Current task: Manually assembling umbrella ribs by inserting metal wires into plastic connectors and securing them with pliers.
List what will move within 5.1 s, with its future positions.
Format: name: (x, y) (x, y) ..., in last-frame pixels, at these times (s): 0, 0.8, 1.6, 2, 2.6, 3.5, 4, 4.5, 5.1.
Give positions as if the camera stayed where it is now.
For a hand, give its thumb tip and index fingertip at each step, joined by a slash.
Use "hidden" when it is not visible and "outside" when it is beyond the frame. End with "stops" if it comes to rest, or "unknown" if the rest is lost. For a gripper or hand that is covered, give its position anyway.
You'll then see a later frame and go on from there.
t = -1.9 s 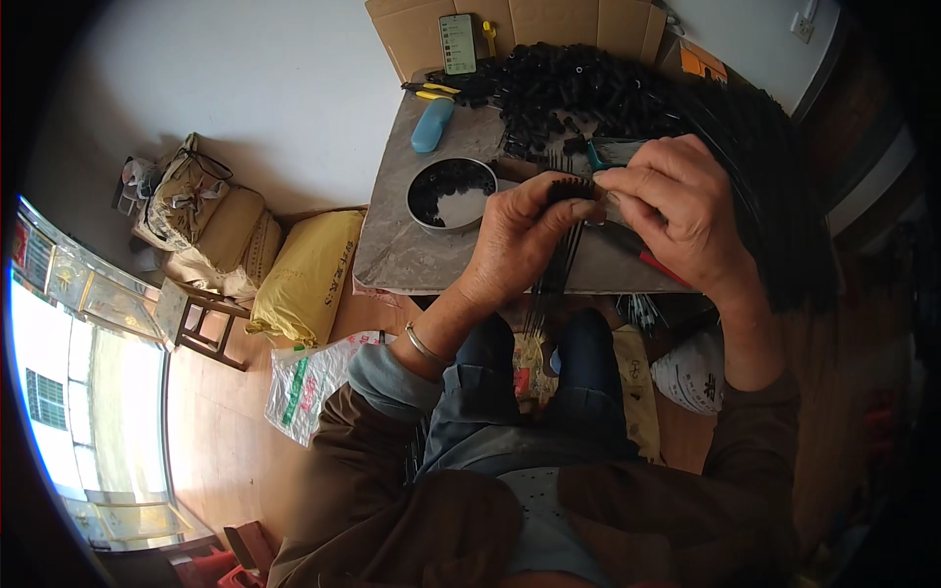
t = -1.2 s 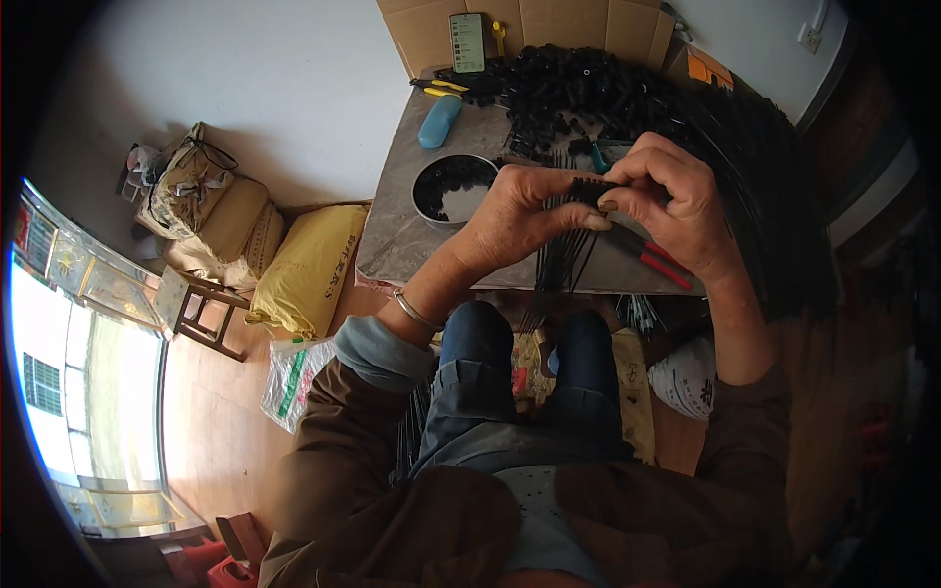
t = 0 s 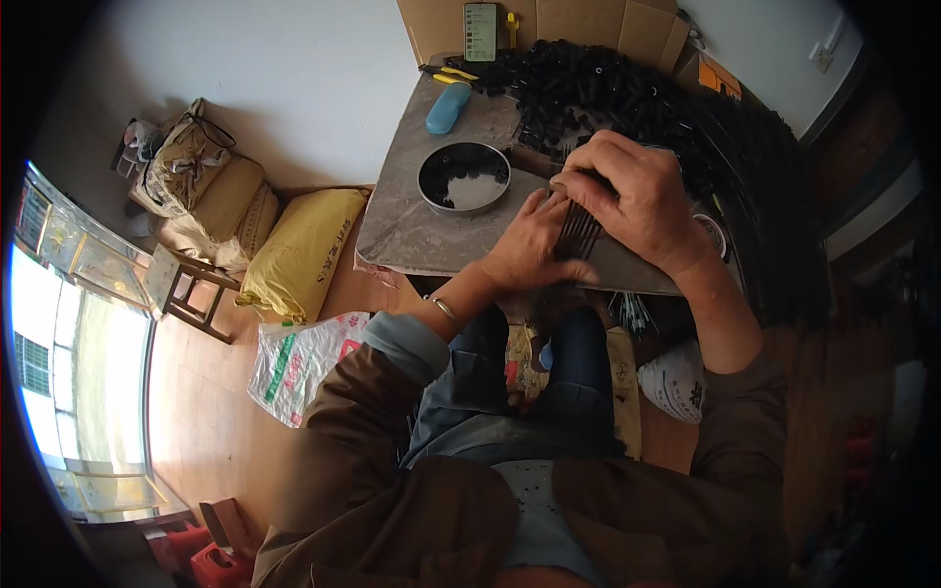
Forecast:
bundle of black umbrella ribs: (575, 238) (565, 233) (551, 257) (551, 266) stops
thin metal wire: hidden (623, 143) (526, 144) (532, 151) (536, 158) (534, 158) stops
left hand: (590, 281)/(593, 239) (567, 291)/(562, 212) (558, 294)/(558, 215) (555, 308)/(560, 229) (555, 314)/(561, 234) unknown
right hand: (574, 175)/(580, 171) (652, 160)/(653, 156) (566, 155)/(572, 154) (578, 154)/(581, 157) (588, 168)/(584, 164) (586, 167)/(581, 162) (584, 162)/(579, 158) (580, 163)/(576, 158) (570, 152)/(560, 138)

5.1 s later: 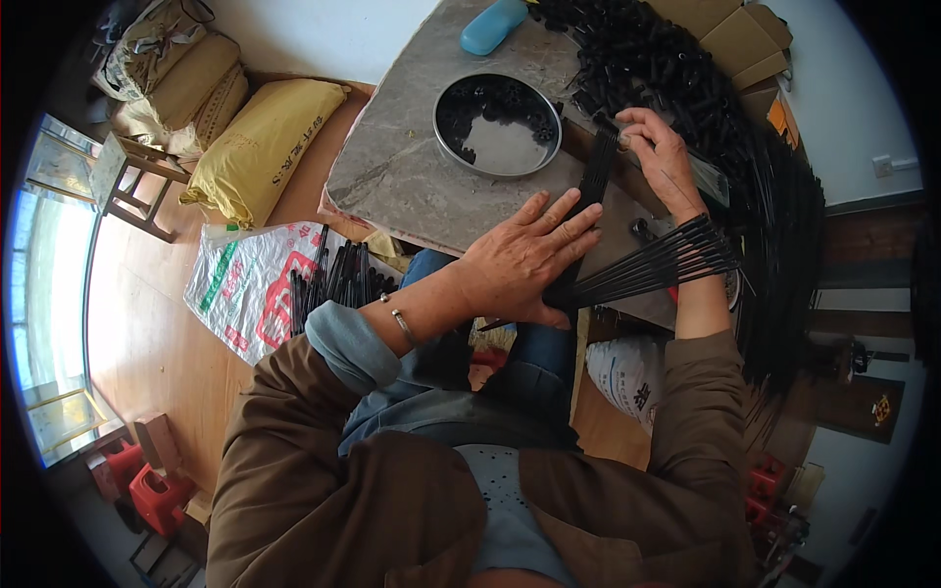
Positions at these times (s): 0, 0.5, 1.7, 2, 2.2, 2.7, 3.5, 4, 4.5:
thin metal wire: (623, 150) (627, 157) (639, 216) stops
thin metal wire: hidden hidden hidden (690, 161) (705, 156) (614, 147) stops
left hand: (562, 320)/(597, 234) (561, 320)/(597, 231) (554, 330)/(590, 246) stops
right hand: (629, 137)/(622, 114) (646, 157)/(643, 150) (691, 143)/(690, 138) (700, 168)/(700, 166) (711, 150)/(711, 149) (631, 153)/(624, 148) (626, 153)/(620, 146) (623, 150)/(624, 143) (627, 140)/(626, 124)

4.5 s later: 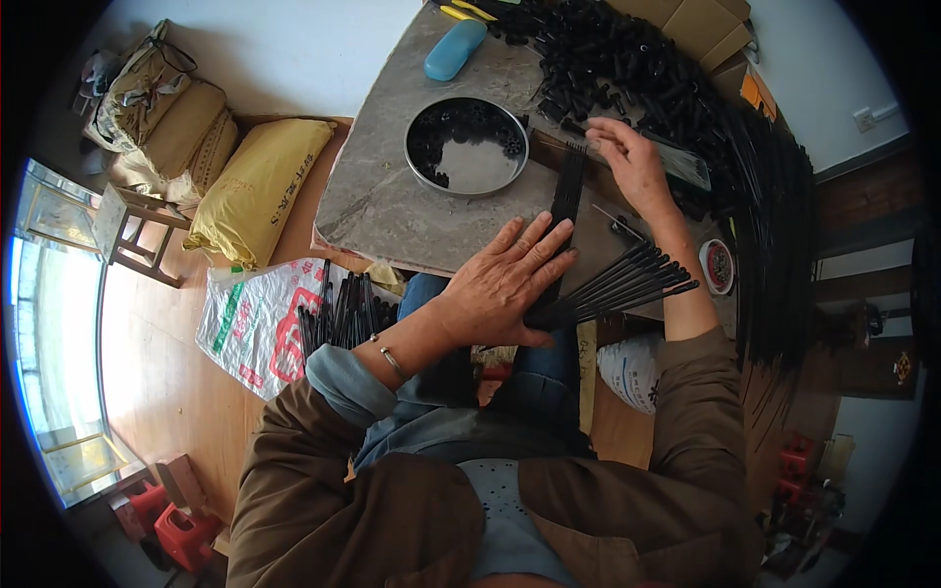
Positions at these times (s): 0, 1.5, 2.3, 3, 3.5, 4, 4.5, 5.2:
bundle of black umbrella ribs: hidden (571, 269) (529, 411) (661, 210) (518, 339) (596, 371) (543, 409) (559, 385)
thin metal wire: (582, 147) hidden hidden hidden hidden hidden (584, 302) hidden
right hand: (599, 141)/(595, 125) (564, 215)/(557, 192) (512, 429)/(511, 427) (527, 358)/(533, 336) (471, 411)/(468, 401) (672, 292)/(643, 273) (765, 354)/(735, 336) (566, 369)/(528, 350)

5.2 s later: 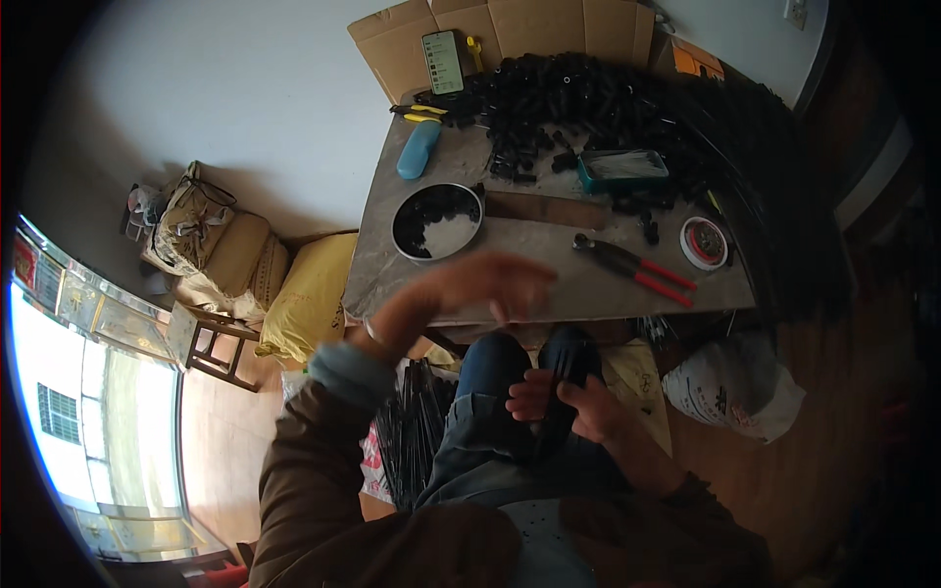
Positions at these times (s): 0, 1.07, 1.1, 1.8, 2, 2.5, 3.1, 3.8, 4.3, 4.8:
bundle of black umbrella ribs: (560, 400) (571, 376) (570, 376) (555, 395) (536, 404) (517, 416) stops
black plastic connector: hidden hidden hidden (547, 199) (504, 280) (500, 306) hidden hidden hidden (504, 333)
black plastic connector: hidden hidden hidden (529, 192) (469, 288) (465, 309) (469, 317) (466, 314) stops
left hand: (539, 291)/(552, 270) (558, 138)/(555, 132) (556, 142)/(551, 135) (561, 212)/(564, 196) (500, 289)/(501, 271) (492, 312)/(499, 293) (497, 318)/(502, 312) (495, 315)/(502, 309) (496, 319)/(504, 311) (499, 321)/(505, 317)
right hand: (560, 382)/(527, 375) (564, 371)/(543, 365) (564, 370)/(542, 364) (555, 359)/(539, 362) (532, 363)/(522, 368) (511, 381)/(502, 385) (514, 381)/(505, 385) (518, 381)/(510, 383) (516, 380)/(507, 384) (507, 384)/(509, 373)

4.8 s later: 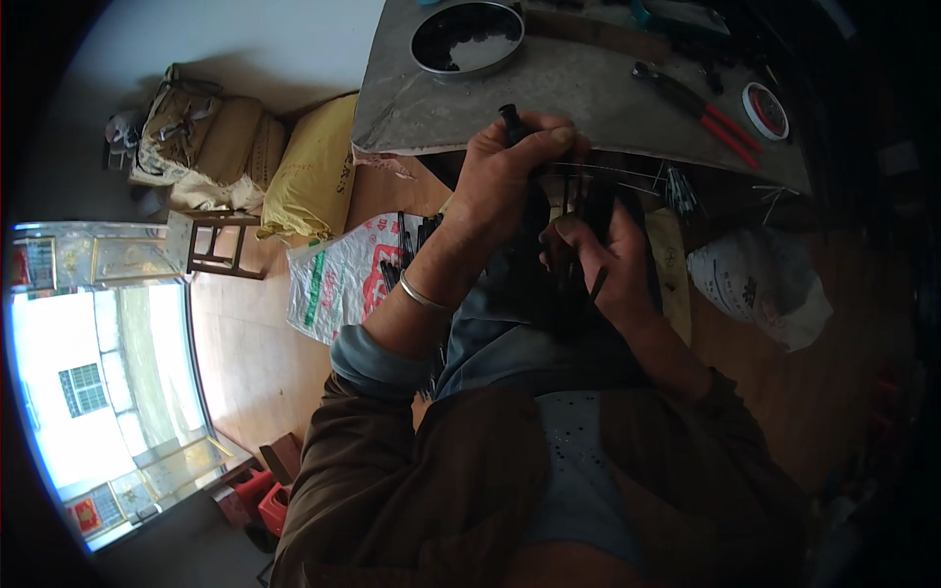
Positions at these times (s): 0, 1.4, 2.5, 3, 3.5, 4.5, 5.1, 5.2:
bundle of black umbrella ribs: (576, 257) (576, 262) (576, 272) (577, 270) (579, 272) (571, 274) stops
thin metal wire: (620, 184) (603, 173) (607, 181) (613, 179) (616, 180) (606, 176) stops
thin metal wire: (610, 169) (591, 166) (593, 172) (600, 169) (600, 173) (595, 171) stops
black plastic connector: (566, 150) (559, 160) (559, 166) (560, 163) (565, 164) (558, 164) stops
black plastic connector: (512, 122) (508, 176) (508, 190) stops
left hand: (561, 134)/(567, 131) (553, 186)/(560, 168) (554, 191)/(563, 184) (554, 186)/(561, 182) (557, 192)/(562, 181) (546, 186)/(557, 179) (554, 197)/(554, 180) (555, 194)/(556, 179)
right hand: (568, 215)/(567, 203) (564, 219)/(550, 213) (559, 226)/(544, 229) (564, 224)/(549, 226) (564, 219)/(551, 224) (560, 225)/(556, 231) (558, 223)/(557, 242) (559, 223)/(556, 241)

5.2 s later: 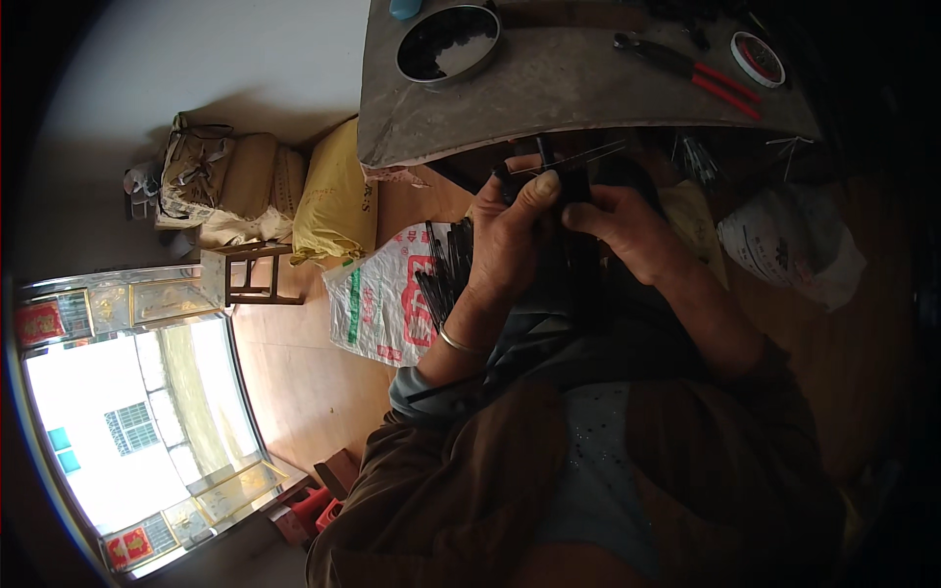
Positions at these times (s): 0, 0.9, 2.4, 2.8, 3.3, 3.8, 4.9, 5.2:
bundle of black umbrella ribs: (582, 257) (584, 260) (580, 259) (570, 250) (554, 240) (543, 237) (549, 243) (549, 244)
thin metal wire: (598, 156) (610, 164) (609, 163) (597, 156) (572, 144) (561, 140) (568, 146) (568, 146)
thin metal wire: (584, 153) (594, 157) (595, 156) (582, 147) (557, 140) (546, 138) stops
black plastic connector: (547, 151) (551, 160) (554, 159) (546, 149) (531, 146) stops
left hand: (550, 178)/(552, 164) (548, 181)/(557, 172) (543, 180)/(558, 172) (540, 177)/(551, 168) (525, 173)/(538, 163) (524, 172)/(535, 164) (518, 163)/(536, 161) (521, 163)/(533, 162)
right hand: (563, 207)/(566, 226) (559, 214)/(552, 214) (564, 204)/(552, 203) (556, 196)/(545, 194) (541, 182)/(534, 188) (542, 173)/(535, 181) (531, 189)/(528, 184) (538, 187)/(532, 184)

